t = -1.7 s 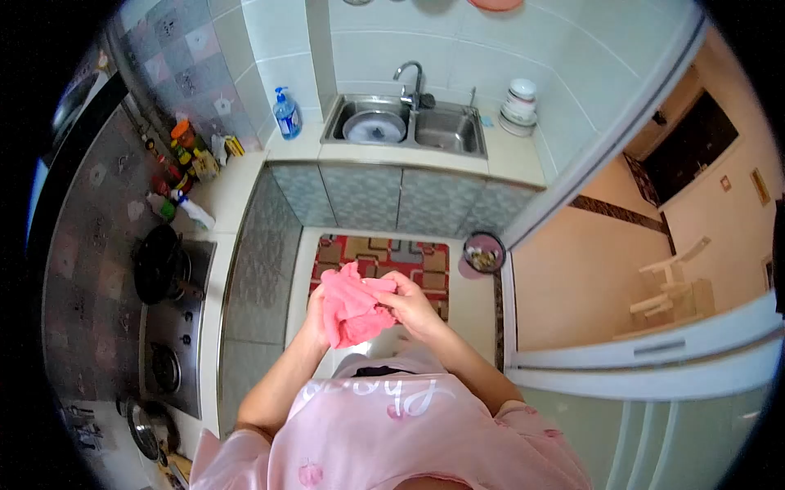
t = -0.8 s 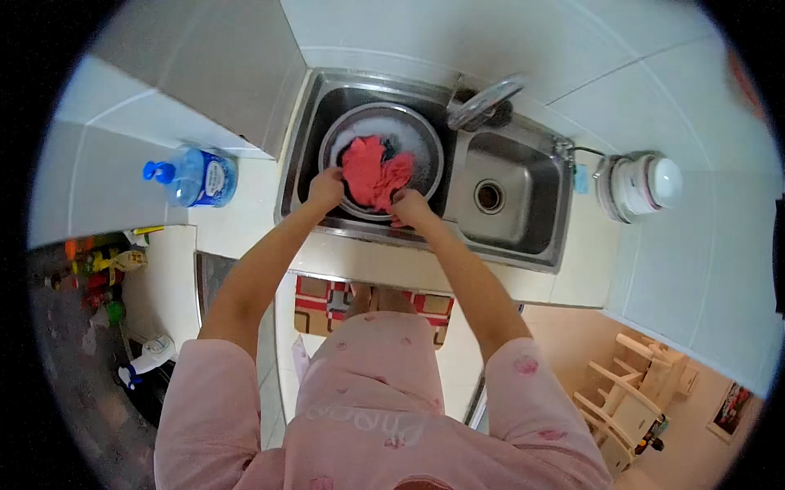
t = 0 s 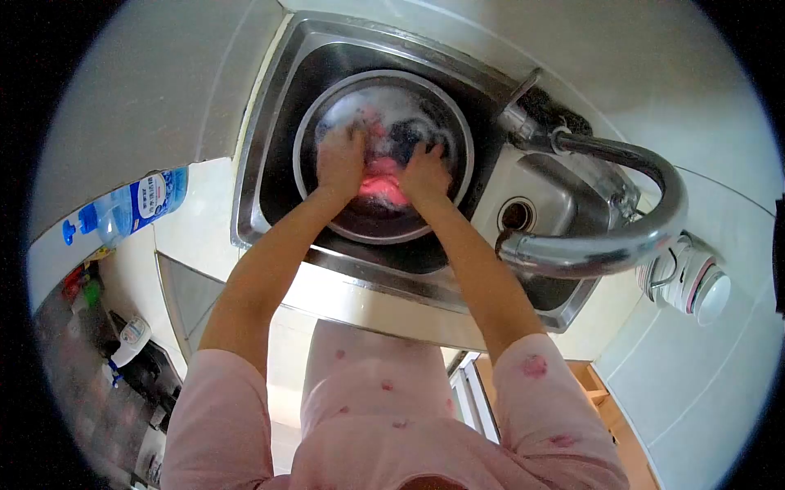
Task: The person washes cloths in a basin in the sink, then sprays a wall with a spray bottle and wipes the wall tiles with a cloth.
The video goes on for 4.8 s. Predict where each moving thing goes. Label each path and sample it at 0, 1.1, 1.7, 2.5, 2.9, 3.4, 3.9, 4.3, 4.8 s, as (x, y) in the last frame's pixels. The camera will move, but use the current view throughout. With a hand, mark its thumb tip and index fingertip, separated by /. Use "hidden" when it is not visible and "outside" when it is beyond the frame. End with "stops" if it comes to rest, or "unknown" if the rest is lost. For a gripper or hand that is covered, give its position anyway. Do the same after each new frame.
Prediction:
pink cloth: (381, 179) (386, 165) (381, 161) (387, 163) (398, 164) (378, 165) (395, 153) (411, 138) (394, 167)
left hand: (363, 151)/(359, 139) (369, 126)/(362, 121) (440, 163)/(428, 138) (448, 160)/(435, 135) (375, 137)/(368, 124) (438, 159)/(433, 141) (385, 134)/(383, 123) (401, 145)/(396, 148) (363, 150)/(362, 140)
right hand: (396, 170)/(418, 152) (414, 134)/(422, 132) (417, 113)/(390, 113) (417, 119)/(396, 117) (423, 141)/(428, 133) (420, 120)/(393, 117) (442, 164)/(447, 157) (406, 154)/(381, 149) (423, 172)/(425, 163)

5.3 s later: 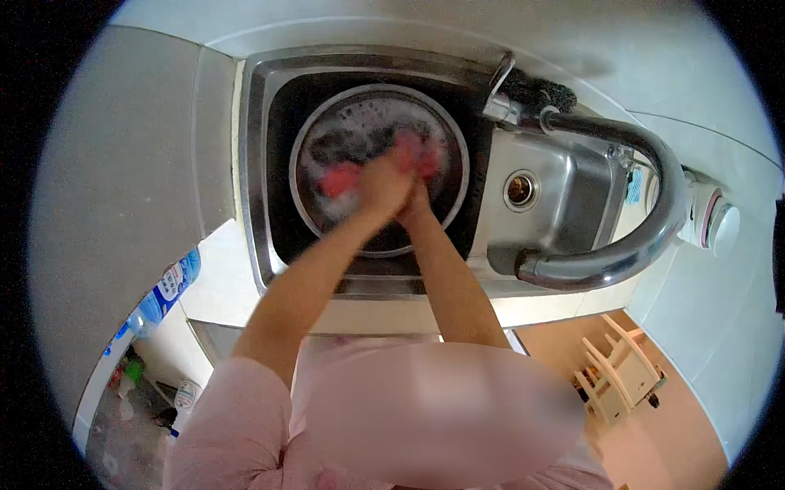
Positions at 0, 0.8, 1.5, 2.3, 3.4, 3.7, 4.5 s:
pink cloth: (395, 164) (395, 189) (421, 198) (411, 191) (407, 166) (401, 174) (384, 159)
left hand: (410, 177)/(402, 171) (401, 165)/(398, 150) (398, 148)/(388, 134) (378, 160)/(380, 150) (393, 147)/(388, 125) (402, 138)/(394, 120) (408, 164)/(415, 141)
right hand: (415, 168)/(396, 161) (409, 176)/(416, 172) (452, 166)/(423, 163) (438, 178)/(431, 157) (445, 163)/(440, 153) (416, 180)/(401, 177) (420, 188)/(424, 185)

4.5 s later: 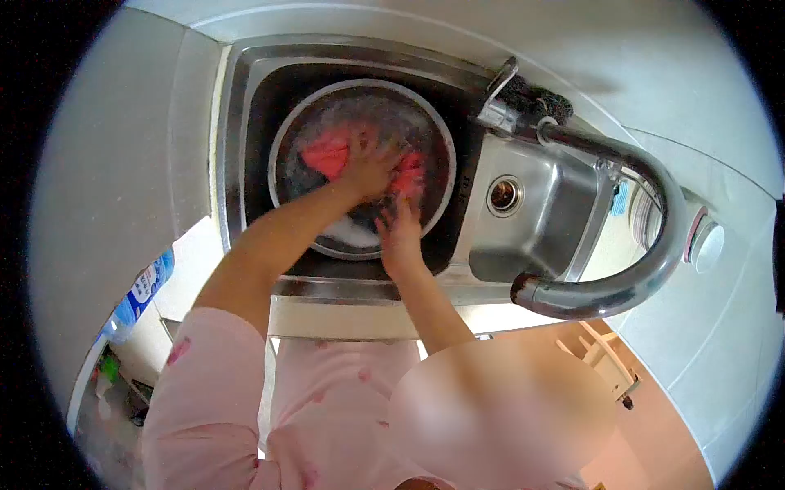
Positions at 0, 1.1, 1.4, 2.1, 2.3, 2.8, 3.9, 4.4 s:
pink cloth: (368, 159) (374, 166) (375, 164) (393, 179) (373, 152) (390, 174) (381, 163) (351, 168)
left hand: (391, 165)/(401, 142) (386, 167)/(393, 138) (422, 183)/(421, 153) (383, 157)/(389, 135) (409, 158)/(400, 137) (358, 145)/(356, 133) (354, 151)/(349, 126) (408, 169)/(395, 149)
right hand: (403, 191)/(407, 187) (393, 158)/(407, 150) (413, 135)/(386, 132) (399, 185)/(386, 181) (418, 152)/(389, 143) (430, 165)/(414, 154) (402, 183)/(407, 182) (407, 140)/(388, 136)

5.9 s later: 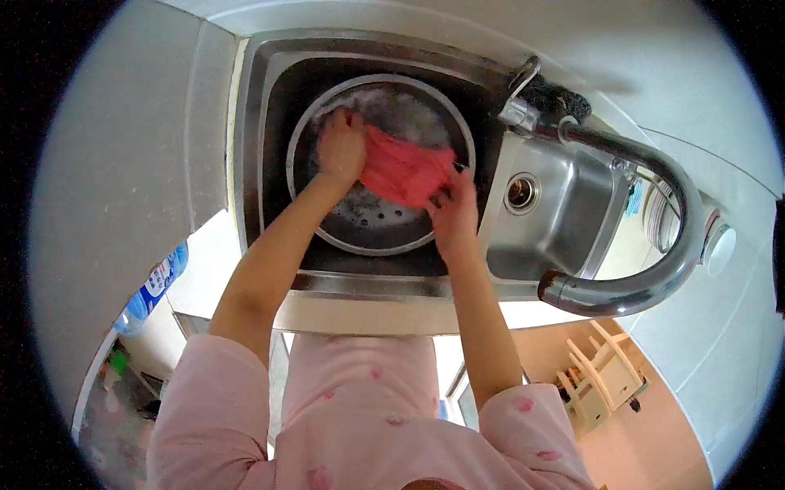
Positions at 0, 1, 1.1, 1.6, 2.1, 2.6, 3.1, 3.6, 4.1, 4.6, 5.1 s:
pink cloth: (401, 168) (400, 163) (393, 164) (362, 170) (393, 171) (399, 166) (432, 217) (390, 177) (421, 182) (416, 160) (438, 185)
left hand: (376, 134)/(370, 124) (361, 143)/(350, 128) (363, 140)/(353, 122) (413, 147)/(405, 138) (382, 139)/(369, 132) (373, 137)/(370, 131) (433, 217)/(435, 193) (375, 154)/(371, 146) (406, 186)/(397, 181) (386, 182)/(392, 166) (439, 196)/(431, 187)
right hand: (464, 170)/(446, 159) (439, 171)/(434, 164) (413, 177)/(430, 171) (424, 142)/(412, 135) (426, 155)/(422, 147) (438, 166)/(440, 150) (454, 211)/(457, 195) (407, 198)/(401, 195) (439, 160)/(417, 155) (398, 190)/(429, 163) (447, 172)/(429, 174)

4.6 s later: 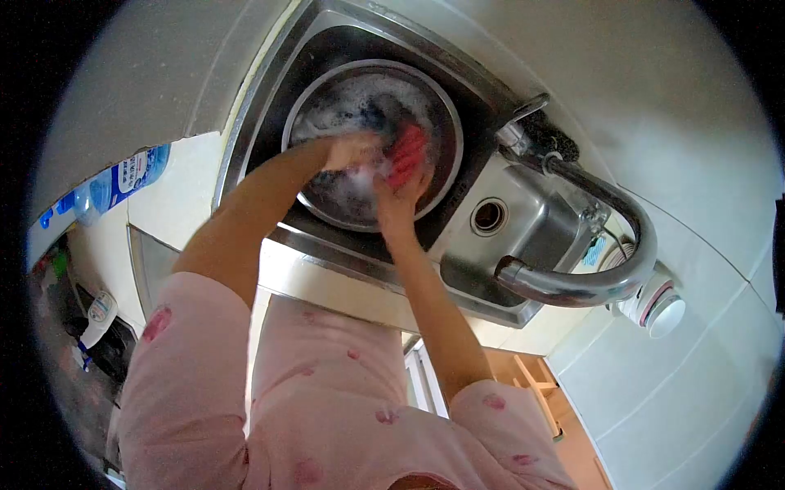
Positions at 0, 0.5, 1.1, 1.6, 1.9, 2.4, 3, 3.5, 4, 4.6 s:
pink cloth: (405, 153) (418, 178) (390, 152) (387, 155) (374, 154) (393, 181) (379, 182) (456, 220) (559, 319) (565, 306)
dark blue-grey cloth: (381, 115) (381, 115) (381, 115) (381, 115) (381, 115) (381, 115) (381, 115) (381, 115) (400, 181) (397, 213)
left hand: (369, 165)/(380, 153) (416, 189)/(411, 179) (388, 164)/(398, 140) (398, 166)/(377, 141) (391, 164)/(393, 162) (386, 161)/(417, 159) (391, 195)/(385, 199) (393, 196)/(402, 155) (391, 172)/(370, 165) (389, 187)/(359, 187)
right hand: (381, 172)/(416, 158) (431, 169)/(414, 165) (411, 177)/(397, 177) (412, 159)/(398, 145) (376, 167)/(373, 156) (434, 152)/(413, 126) (367, 156)/(378, 160) (507, 213)/(502, 221) (578, 306)/(592, 306) (428, 202)/(441, 186)

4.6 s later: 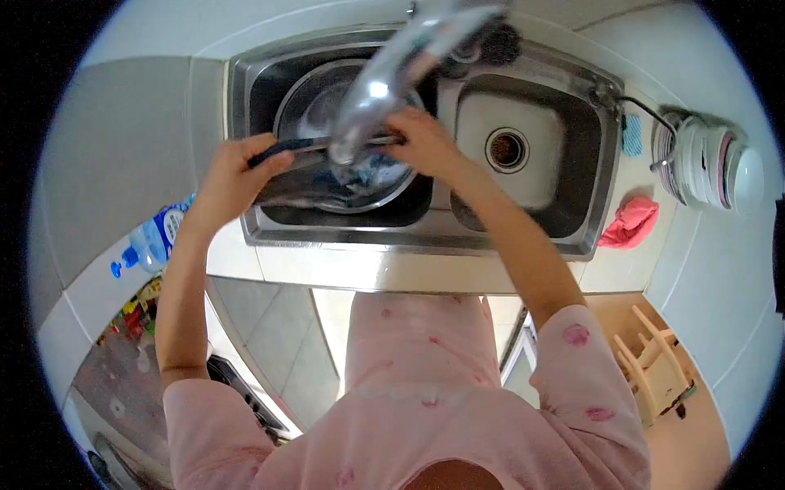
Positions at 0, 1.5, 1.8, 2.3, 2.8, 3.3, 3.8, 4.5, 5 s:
dark blue-grey cloth: (321, 169) (374, 138) (366, 131) (372, 151) (385, 125) (368, 156) (379, 137) (370, 144) (373, 138)
left hand: (288, 152)/(274, 164) (364, 115)/(354, 108) (391, 122)/(384, 119) (375, 132)/(371, 111) (392, 128)/(382, 129) (380, 134)/(379, 121) (349, 127)/(337, 120) (393, 135)/(380, 119) (362, 134)/(353, 116)
right hand: (381, 153)/(387, 133) (379, 120)/(388, 121) (378, 105)/(365, 116) (357, 149)/(376, 151) (387, 113)/(380, 125) (382, 141)/(378, 148) (397, 124)/(396, 130) (386, 106)/(377, 112) (375, 127)/(397, 110)

